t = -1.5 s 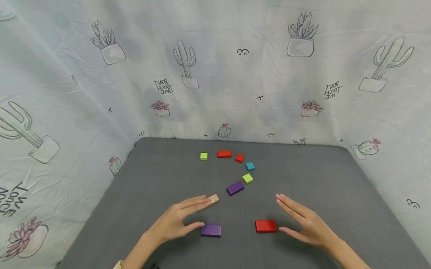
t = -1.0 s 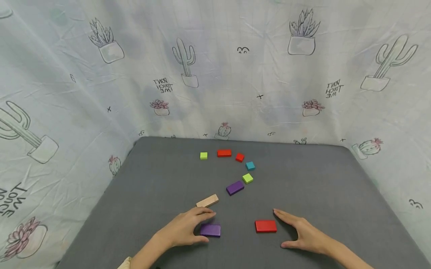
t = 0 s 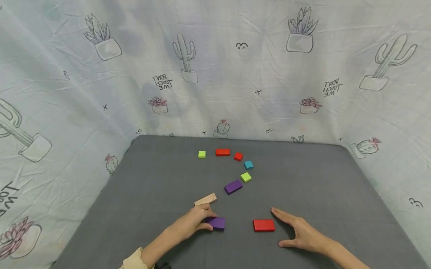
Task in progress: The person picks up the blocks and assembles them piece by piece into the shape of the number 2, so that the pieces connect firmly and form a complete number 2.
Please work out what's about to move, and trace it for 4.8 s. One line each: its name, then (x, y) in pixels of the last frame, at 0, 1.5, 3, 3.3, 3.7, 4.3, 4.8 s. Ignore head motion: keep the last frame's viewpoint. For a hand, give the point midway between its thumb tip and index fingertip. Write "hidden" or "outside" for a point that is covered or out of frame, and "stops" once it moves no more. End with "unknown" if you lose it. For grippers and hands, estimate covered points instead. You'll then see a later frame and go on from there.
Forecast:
red rectangular block: (264, 225) (264, 225) (261, 223) (257, 220) (252, 219) (247, 222) (244, 225)
right hand: (273, 228) (273, 229) (262, 227) (258, 225) (252, 224) (248, 227) (244, 228)

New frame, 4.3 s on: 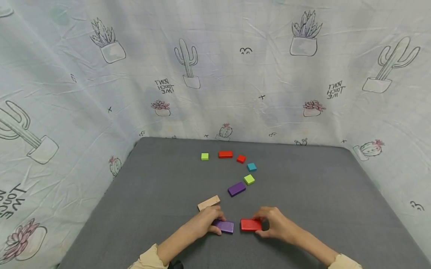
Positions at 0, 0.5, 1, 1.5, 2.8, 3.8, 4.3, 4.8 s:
red rectangular block: (251, 225) (248, 227) (244, 228) (244, 229) (238, 228) stops
left hand: (222, 231) (222, 231) (221, 231) (221, 231) (221, 232) (208, 191) (209, 198) (210, 204)
right hand: (252, 229) (249, 231) (244, 233) (240, 233) (231, 233) stops

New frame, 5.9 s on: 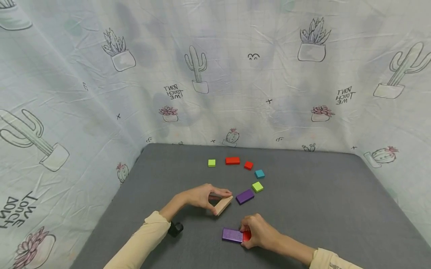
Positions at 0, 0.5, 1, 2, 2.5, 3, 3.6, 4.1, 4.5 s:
natural wood block: (224, 205) (230, 205) (236, 214) (238, 219) (238, 220) (239, 221) (242, 220) stops
left hand: (222, 206) (229, 206) (235, 216) (239, 223) (242, 221) (245, 222) (243, 221) (235, 232) (234, 233)

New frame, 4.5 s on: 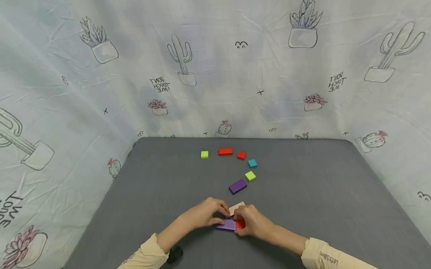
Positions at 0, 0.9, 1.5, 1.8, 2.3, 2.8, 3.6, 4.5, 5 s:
dark purple rectangular block: (238, 186) (238, 186) (238, 186) (237, 186) (236, 186) (239, 180) (246, 191) (246, 195) (242, 195)
right hand: (233, 230) (247, 180) (240, 180) (236, 184) (235, 187) (237, 183) (244, 193) (243, 199) (240, 197)

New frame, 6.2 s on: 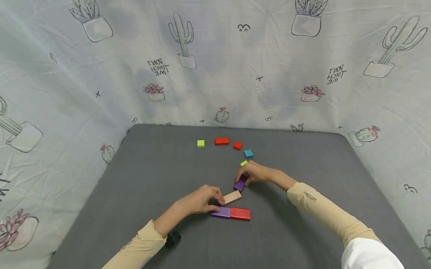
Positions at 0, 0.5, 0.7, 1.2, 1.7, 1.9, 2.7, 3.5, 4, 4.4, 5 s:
lime green square block: (244, 164) (244, 164) (244, 164) (244, 164) (244, 164) (244, 164) (245, 167) (250, 163) (254, 170) (255, 174) (251, 174)
right hand: (239, 186) (243, 189) (243, 190) (244, 191) (244, 181) (249, 159) (244, 165) (248, 166) (251, 173) (252, 178) (248, 177)

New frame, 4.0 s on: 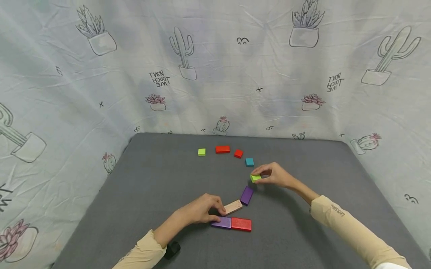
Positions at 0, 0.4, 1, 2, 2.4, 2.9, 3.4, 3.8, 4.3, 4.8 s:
teal square block: (249, 161) (249, 161) (249, 161) (249, 161) (249, 161) (249, 161) (249, 161) (249, 161) (250, 159) (253, 152)
right hand: (253, 181) (253, 186) (250, 186) (249, 186) (248, 186) (249, 186) (255, 166) (253, 159) (251, 161) (254, 155)

